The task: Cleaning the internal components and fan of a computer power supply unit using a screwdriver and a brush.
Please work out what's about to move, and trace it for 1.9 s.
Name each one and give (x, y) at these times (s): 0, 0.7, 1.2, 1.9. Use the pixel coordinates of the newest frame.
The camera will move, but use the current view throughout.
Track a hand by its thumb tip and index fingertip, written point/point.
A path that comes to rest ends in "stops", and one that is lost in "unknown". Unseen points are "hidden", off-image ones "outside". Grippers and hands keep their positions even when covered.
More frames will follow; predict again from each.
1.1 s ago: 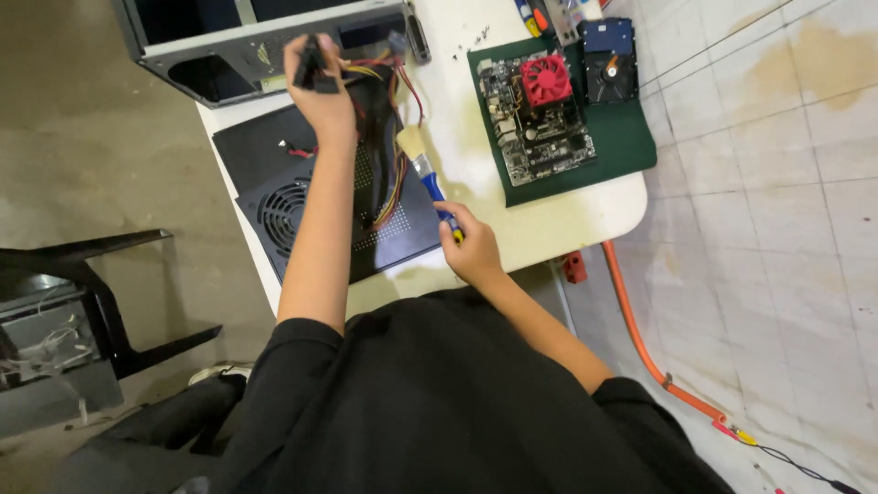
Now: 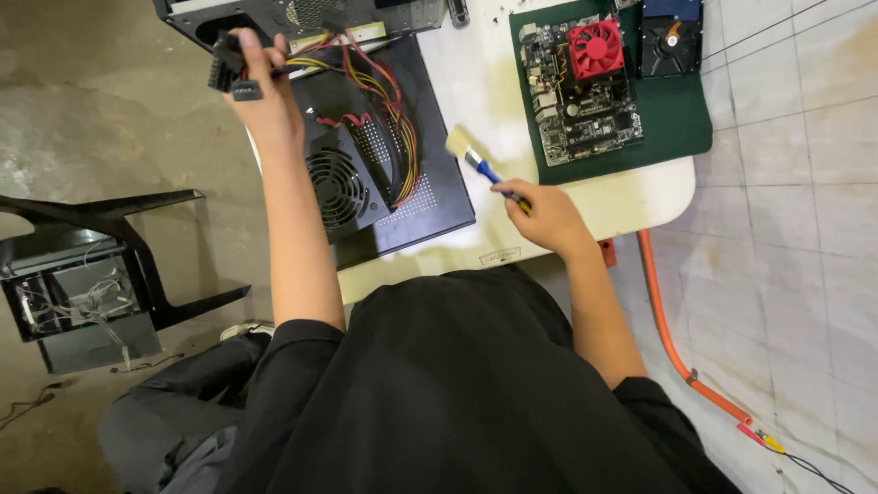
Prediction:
blue-handled paintbrush: (484, 169) (459, 197) (512, 150) (493, 166)
multicolored power supply cable bundle: (350, 77) (350, 82) (326, 224) (319, 211)
left hand: (250, 40)/(251, 39) (255, 65)/(263, 74) (228, 209)/(230, 209) (249, 199)/(249, 202)
right hand: (508, 208)/(488, 197) (487, 229)/(468, 219) (510, 208)/(513, 176) (381, 201)/(404, 127)

